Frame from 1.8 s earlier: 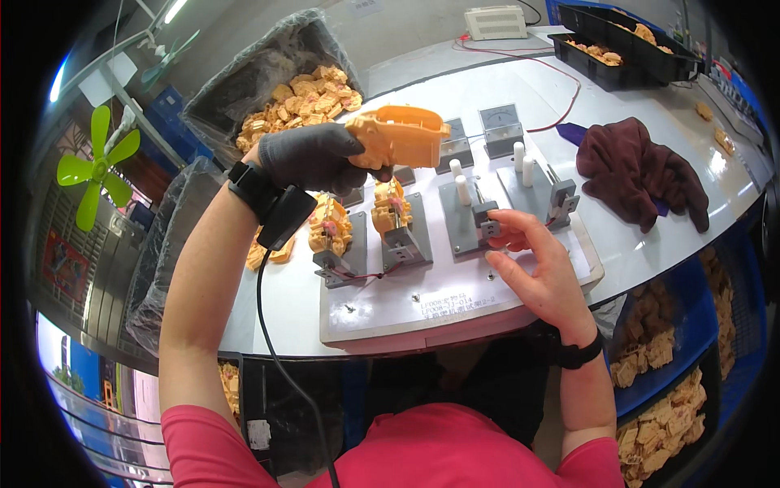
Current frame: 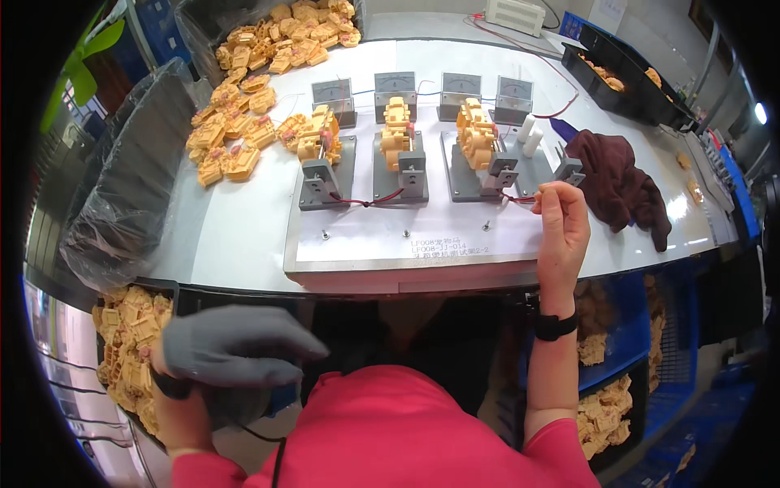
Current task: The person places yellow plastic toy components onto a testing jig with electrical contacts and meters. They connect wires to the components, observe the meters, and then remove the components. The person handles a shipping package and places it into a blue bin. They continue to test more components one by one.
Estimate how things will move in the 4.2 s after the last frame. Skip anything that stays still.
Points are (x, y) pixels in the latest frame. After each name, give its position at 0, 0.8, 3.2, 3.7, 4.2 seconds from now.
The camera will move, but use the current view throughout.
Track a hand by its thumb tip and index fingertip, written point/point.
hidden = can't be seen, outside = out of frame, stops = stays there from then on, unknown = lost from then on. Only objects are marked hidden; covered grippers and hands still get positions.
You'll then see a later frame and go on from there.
left hand: (298, 364)/(322, 339) (355, 286)/(356, 280) (346, 298)/(343, 294) (356, 297)/(353, 293) (355, 308)/(355, 304)
right hand: (544, 197)/(539, 190) (512, 239)/(513, 228) unknown

